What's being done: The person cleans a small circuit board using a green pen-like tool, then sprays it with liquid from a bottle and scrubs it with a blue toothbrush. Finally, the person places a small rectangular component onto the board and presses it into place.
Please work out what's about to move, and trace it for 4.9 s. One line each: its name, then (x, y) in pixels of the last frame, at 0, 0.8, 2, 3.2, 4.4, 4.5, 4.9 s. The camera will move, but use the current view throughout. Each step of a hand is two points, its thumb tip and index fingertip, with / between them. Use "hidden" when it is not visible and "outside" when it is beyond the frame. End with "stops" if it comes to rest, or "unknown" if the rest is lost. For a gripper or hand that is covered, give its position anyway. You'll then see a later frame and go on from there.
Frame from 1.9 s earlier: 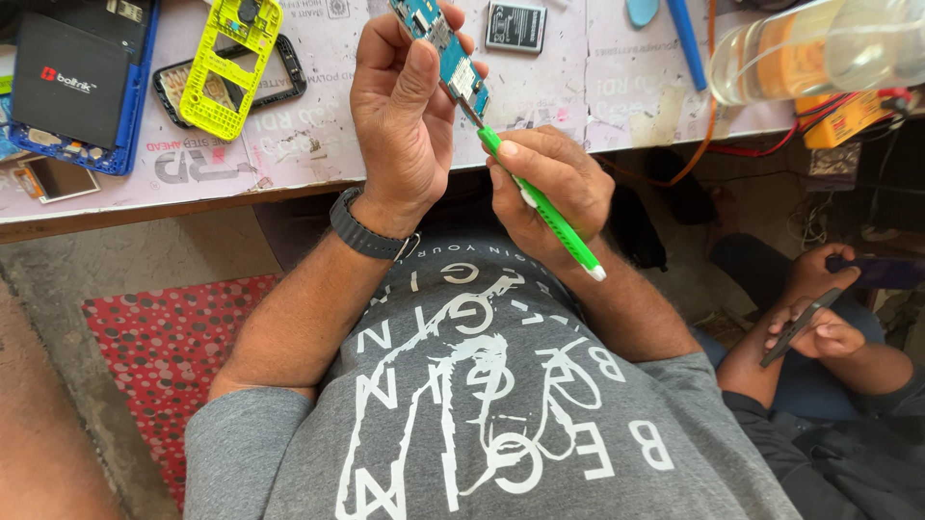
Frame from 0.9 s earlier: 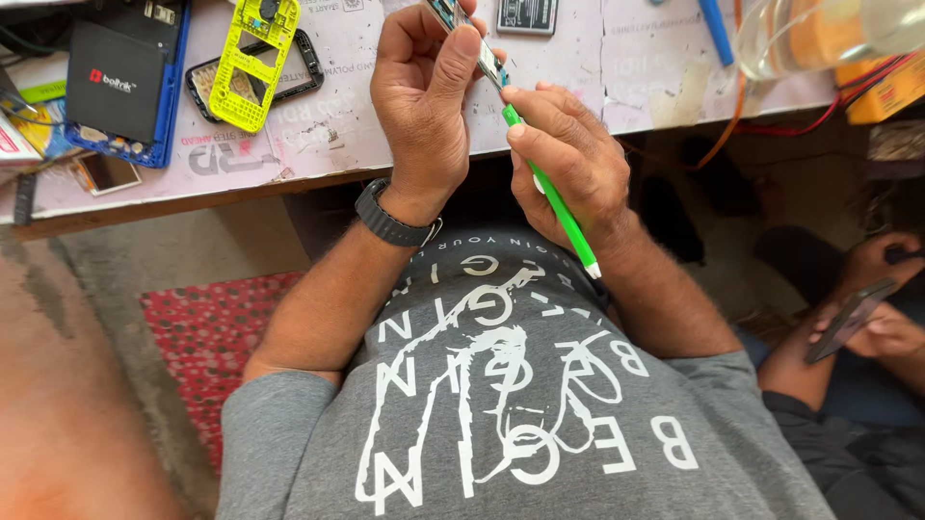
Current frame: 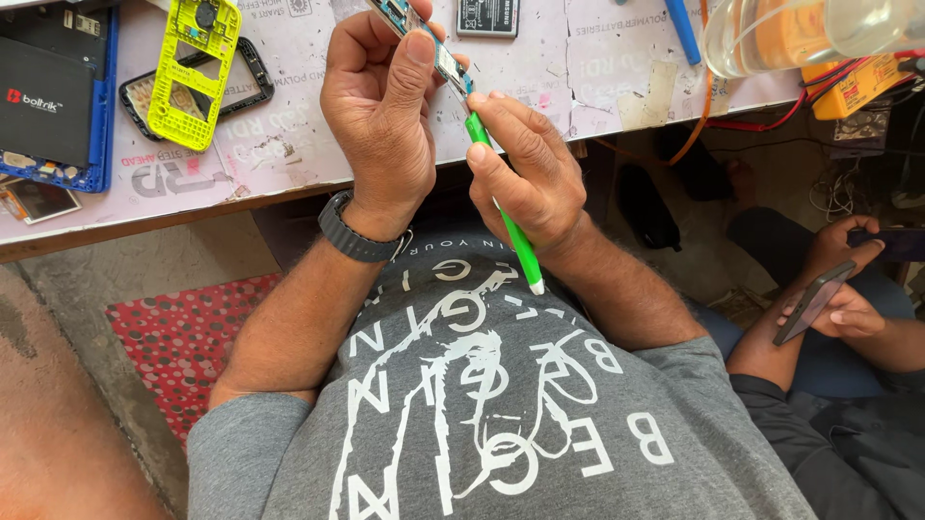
blue phone circuit board: (431, 43) (422, 39) (421, 30) (390, 45) (387, 77) stops
green utility knife: (503, 199) (569, 168) (500, 201) (560, 6) stops
left hand: (411, 47)/(406, 31) (403, 37)/(402, 24) (422, 46)/(413, 31) (360, 35)/(380, 12) (346, 74)/(380, 44) stops
right hand: (475, 148)/(476, 144) (530, 120)/(546, 103) (480, 148)/(476, 134) (597, 4)/outside (521, 106)/(537, 90) stops

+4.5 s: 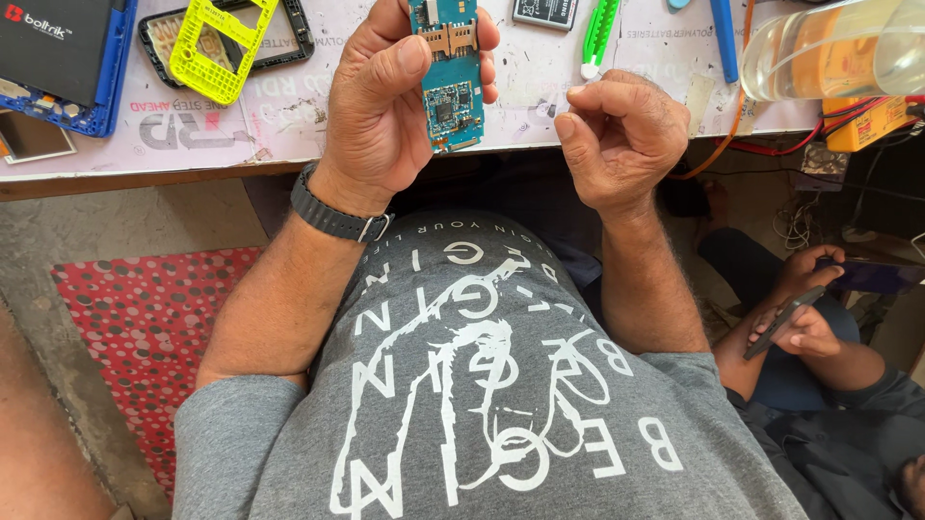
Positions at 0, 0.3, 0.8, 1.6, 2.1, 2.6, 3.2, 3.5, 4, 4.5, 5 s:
blue phone circuit board: (448, 58) (446, 57) (446, 54) (451, 40) (457, 34) (454, 45) (460, 26) (466, 30) (489, 40) stops
clear spray bottle: (835, 51) (835, 51) (835, 51) (835, 51) (835, 51) (755, 129) (641, 240) (600, 183) (543, 155) (545, 153) (559, 148)
left hand: (409, 49)/(447, 22) (405, 52)/(446, 25) (406, 51)/(446, 26) (400, 30)/(443, 30) (412, 28)/(454, 7) (412, 48)/(446, 28) (417, 17)/outside (421, 18)/outside (461, 44)/(481, 10) (471, 55)/(487, 18) (471, 54)/(486, 17)
right hand: (561, 108)/(581, 94) (559, 109)/(577, 95) (556, 110)/(576, 95) (546, 25)/outside (734, 89)/(791, 94) unknown

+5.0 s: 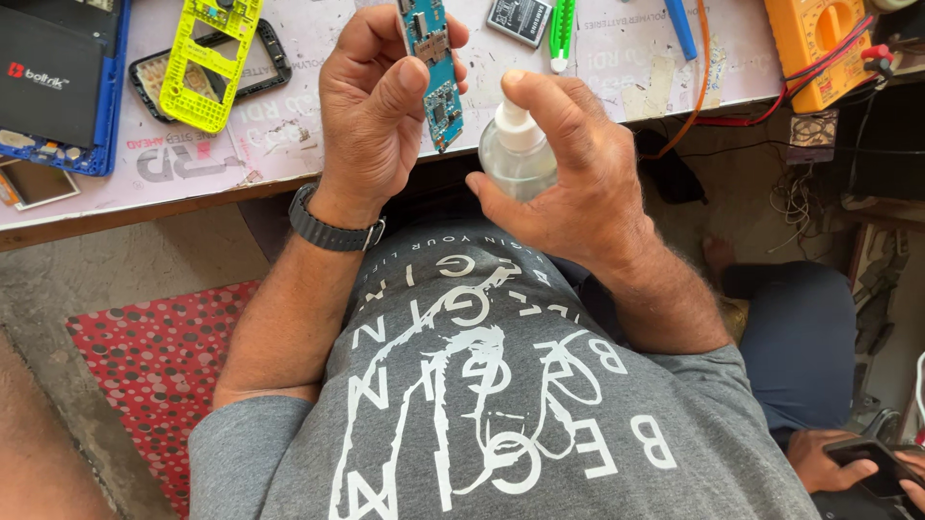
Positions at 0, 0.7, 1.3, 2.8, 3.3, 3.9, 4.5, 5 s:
blue phone circuit board: (432, 58) (433, 63) (428, 63) (435, 67) (431, 59) (435, 65) (410, 42) (420, 56)
clear spray bottle: (517, 147) (518, 147) (519, 162) (584, 126) (678, 81) (824, 10) stops
blue toothbrush: (681, 26) (681, 26) (681, 26) (681, 26) (681, 26) (681, 26) outside (504, 107)
left hand: (411, 73)/(425, 39) (409, 76)/(423, 42) (402, 73)/(421, 45) (416, 80)/(425, 49) (418, 81)/(416, 57) (418, 82)/(422, 56) (365, 37)/(400, 24) (369, 41)/(424, 39)
right hand: (477, 180)/(515, 82) (476, 172)/(520, 79) (482, 181)/(517, 94) (530, 151)/(617, 63) unknown

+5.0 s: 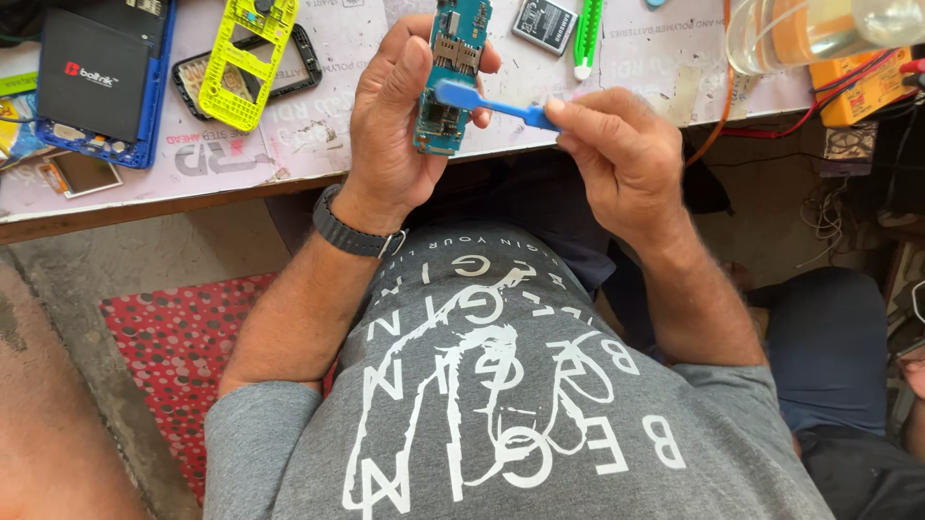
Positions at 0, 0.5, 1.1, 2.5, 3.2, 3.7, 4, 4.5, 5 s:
blue phone circuit board: (454, 65) (478, 80) (474, 85) (467, 81) (462, 76) (452, 68) (453, 70) (446, 63) (444, 62)
blue toothbrush: (532, 116) (513, 134) (527, 119) (528, 129) (542, 120) (517, 107) (504, 118) (516, 107) (511, 117)
left hand: (407, 50)/(458, 49) (438, 49)/(485, 64) (440, 58)/(479, 70) (429, 60)/(467, 57) (415, 55)/(460, 59) (407, 51)/(453, 47) (404, 49)/(449, 52) (399, 41)/(445, 45) (395, 40)/(445, 45)
right hand: (551, 139)/(548, 111) (547, 135)/(537, 117) (560, 120)/(549, 102) (568, 137)/(554, 119) (577, 126)/(558, 108) (538, 130)/(525, 103) (541, 122)/(522, 103) (554, 119)/(534, 93) (559, 121)/(529, 101)

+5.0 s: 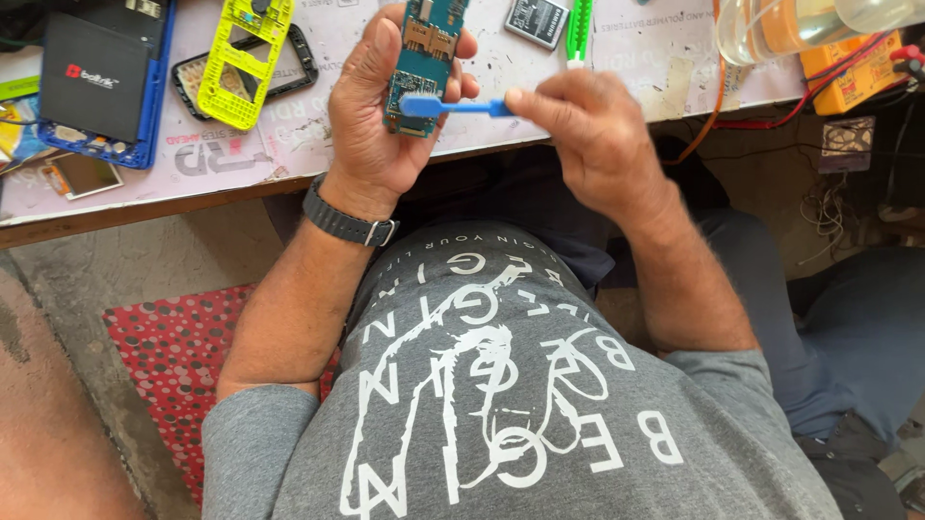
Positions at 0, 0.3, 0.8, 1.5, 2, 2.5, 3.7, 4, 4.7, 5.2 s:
blue phone circuit board: (428, 52) (448, 61) (458, 62) (447, 67) (444, 71) (463, 75) (443, 54) (445, 58) (461, 68) (458, 64)
blue toothbrush: (499, 107) (493, 95) (521, 97) (573, 45) (586, 41) (558, 62) (501, 106) (498, 106) (530, 86) (528, 100)
left hand: (377, 31)/(429, 35) (405, 40)/(450, 46) (416, 43)/(454, 46) (404, 53)/(442, 19) (409, 56)/(445, 14) (436, 63)/(468, 22) (402, 31)/(445, 5) (405, 34)/(448, 18) (421, 45)/(464, 29) (415, 43)/(458, 25)
right hand: (547, 110)/(515, 90) (543, 96)/(515, 87) (579, 87)/(543, 80) (611, 52)/(599, 24) (605, 58)/(596, 33) (603, 66)/(586, 41) (539, 112)/(522, 88) (535, 113)/(509, 94) (589, 78)/(551, 69) (569, 105)/(540, 87)

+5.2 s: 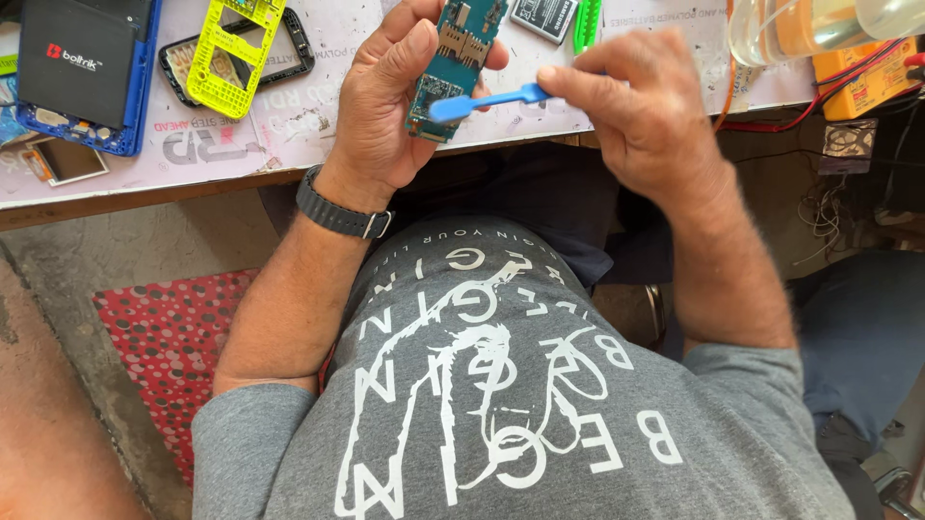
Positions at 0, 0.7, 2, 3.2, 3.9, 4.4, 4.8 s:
blue phone circuit board: (458, 53) (446, 47) (438, 32) (440, 33) (443, 37) (453, 40) (455, 42)
blue toothbrush: (532, 92) (513, 94) (527, 84) (526, 85) (515, 86) (515, 81) (501, 86)
left hand: (414, 30)/(460, 10) (395, 23)/(447, 4) (388, 13)/outside (391, 14)/outside (397, 23)/outside (406, 23)/(456, 3) (408, 24)/(456, 7)
right hand: (575, 99)/(545, 80) (543, 110)/(522, 85) (548, 86)/(533, 69) (546, 86)/(533, 69) (544, 88)/(528, 66) (554, 77)/(534, 59) (551, 74)/(521, 61)

